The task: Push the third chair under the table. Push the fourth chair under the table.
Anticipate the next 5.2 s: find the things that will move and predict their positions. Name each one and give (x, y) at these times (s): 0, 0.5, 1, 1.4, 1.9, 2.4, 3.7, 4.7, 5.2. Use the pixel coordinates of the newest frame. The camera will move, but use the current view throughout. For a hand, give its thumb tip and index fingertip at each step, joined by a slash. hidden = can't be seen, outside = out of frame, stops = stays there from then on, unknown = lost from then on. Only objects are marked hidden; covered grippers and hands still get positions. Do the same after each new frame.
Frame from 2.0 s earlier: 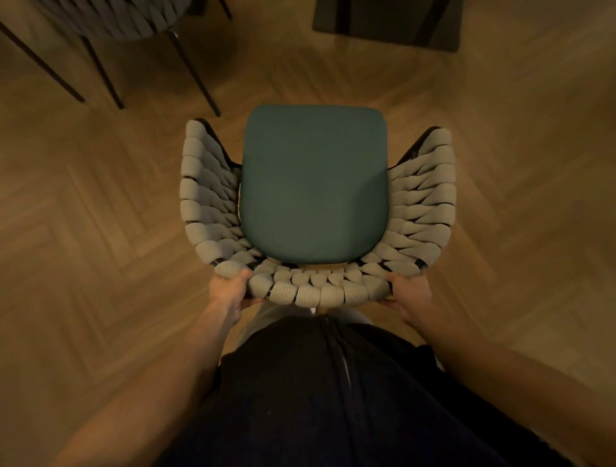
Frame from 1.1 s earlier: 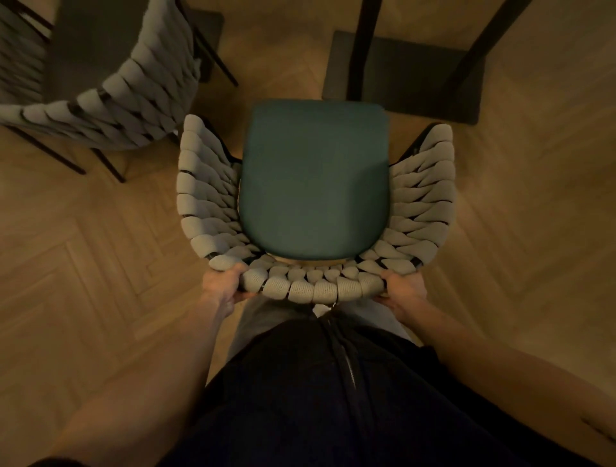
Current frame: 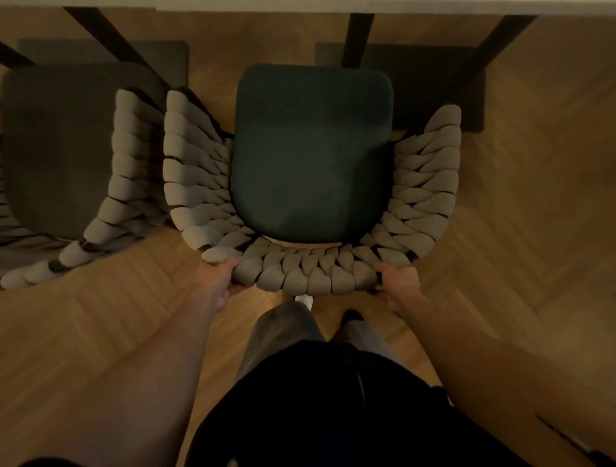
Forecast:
left hand: (242, 257)/(231, 256) (243, 256)/(234, 255) (234, 272)/(232, 276) (329, 295)/(328, 300) (472, 400)/(465, 395) outside outside outside outside
right hand: (371, 265)/(384, 266) (373, 266)/(388, 265) (384, 293)/(380, 293) (419, 358)/(413, 359) outside outside outside outside outside

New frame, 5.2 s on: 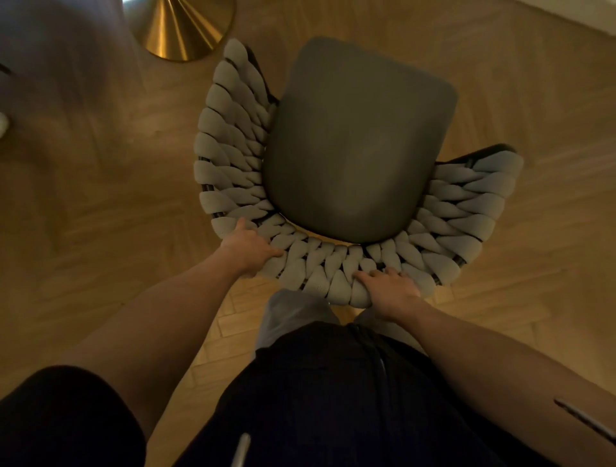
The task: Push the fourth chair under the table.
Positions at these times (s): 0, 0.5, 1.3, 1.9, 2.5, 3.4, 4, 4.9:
woven chair with grey seat: (351, 166) (362, 165) (335, 209) (360, 283) (417, 343) (460, 361) (451, 425) outside
left hand: (254, 263)/(281, 248) (328, 288)/(344, 268) (429, 322)/(418, 292) (521, 337)/(487, 314) (583, 319)/(539, 311) (604, 341)/(605, 344) (585, 410)/(590, 421) outside
right hand: (365, 307)/(355, 271) (447, 280)/(422, 256) (491, 212)/(457, 218) (499, 214)/(467, 236) (483, 244)/(473, 261) (477, 272)/(440, 250) (451, 337)/(408, 313) outside

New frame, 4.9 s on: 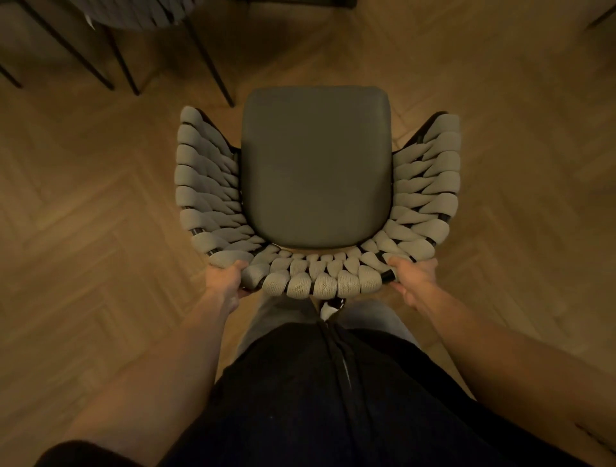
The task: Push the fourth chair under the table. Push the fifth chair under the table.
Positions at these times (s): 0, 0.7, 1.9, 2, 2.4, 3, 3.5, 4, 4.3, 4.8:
woven chair with grey seat: (317, 187) (307, 54) outside outside outside outside outside stops
left hand: (248, 263)/(236, 259) (235, 99)/(228, 99) outside outside outside outside outside outside outside outside
right hand: (383, 258)/(411, 257) (366, 109)/(388, 114) outside outside outside outside outside outside (495, 6)/(494, 8) outside

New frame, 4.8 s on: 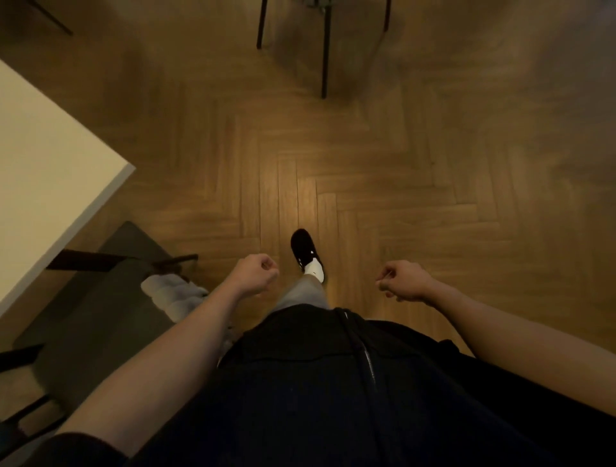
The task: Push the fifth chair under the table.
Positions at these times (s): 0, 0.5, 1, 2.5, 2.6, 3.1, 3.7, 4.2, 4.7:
left hand: (276, 270)/(278, 271) (262, 157)/(263, 157) (271, 54)/(270, 58) outside outside outside outside outside outside
right hand: (378, 282)/(378, 282) (357, 148)/(356, 149) (356, 41)/(356, 39) outside outside outside outside outside outside

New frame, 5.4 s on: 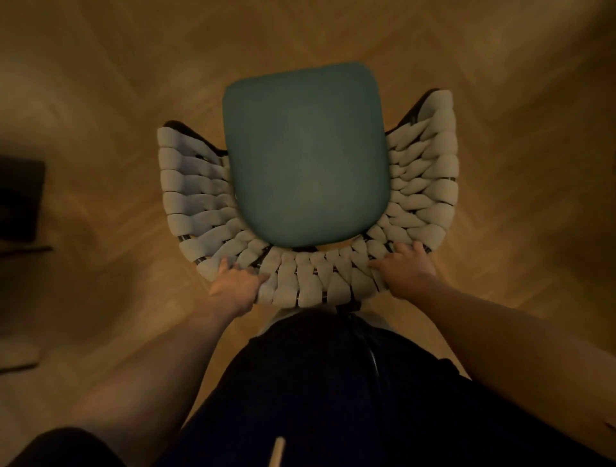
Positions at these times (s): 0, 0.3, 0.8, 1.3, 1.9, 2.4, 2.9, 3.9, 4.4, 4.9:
woven chair with teal seat: (309, 178) (275, 182) (254, 212) (254, 228) (258, 229) (218, 225) (127, 228) outside outside outside
left hand: (247, 292)/(268, 269) (262, 304)/(271, 281) (308, 322)/(304, 299) (333, 322)/(322, 301) (319, 321)/(303, 333) (282, 316)/(270, 330) (193, 314)/(187, 330) (42, 283)/(43, 299) outside/(2, 298) outside/(1, 289)
right hand: (389, 279)/(371, 260) (385, 244)/(360, 232) (376, 205)/(352, 209) (375, 191)/(346, 203) (355, 190)/(356, 185) (315, 175)/(313, 169) (216, 170)/(214, 166) (52, 144)/(62, 139) (12, 146)/(26, 144) (4, 138)/(19, 134)

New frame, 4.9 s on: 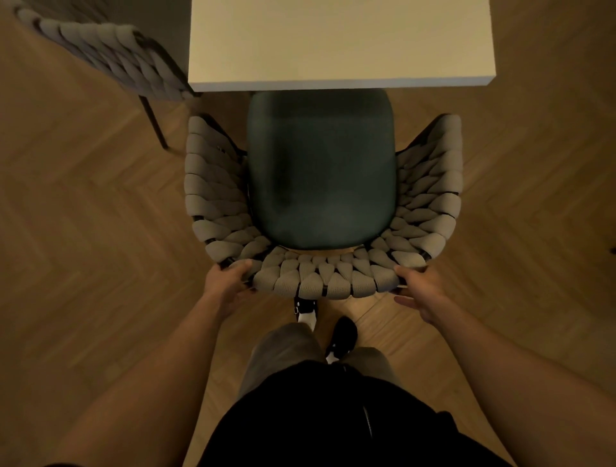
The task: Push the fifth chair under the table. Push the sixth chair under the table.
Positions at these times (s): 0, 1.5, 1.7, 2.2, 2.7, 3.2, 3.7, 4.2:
woven chair with teal seat: (322, 189) (270, 136) (270, 136) (270, 136) hidden hidden hidden hidden
left hand: (250, 265)/(241, 261) (466, 250)/(467, 251) (510, 246)/(509, 249) (615, 205)/(613, 206) outside outside outside outside
right hand: (395, 267)/(400, 268) (547, 361)/(543, 362) (600, 367)/(595, 367) outside outside outside outside outside

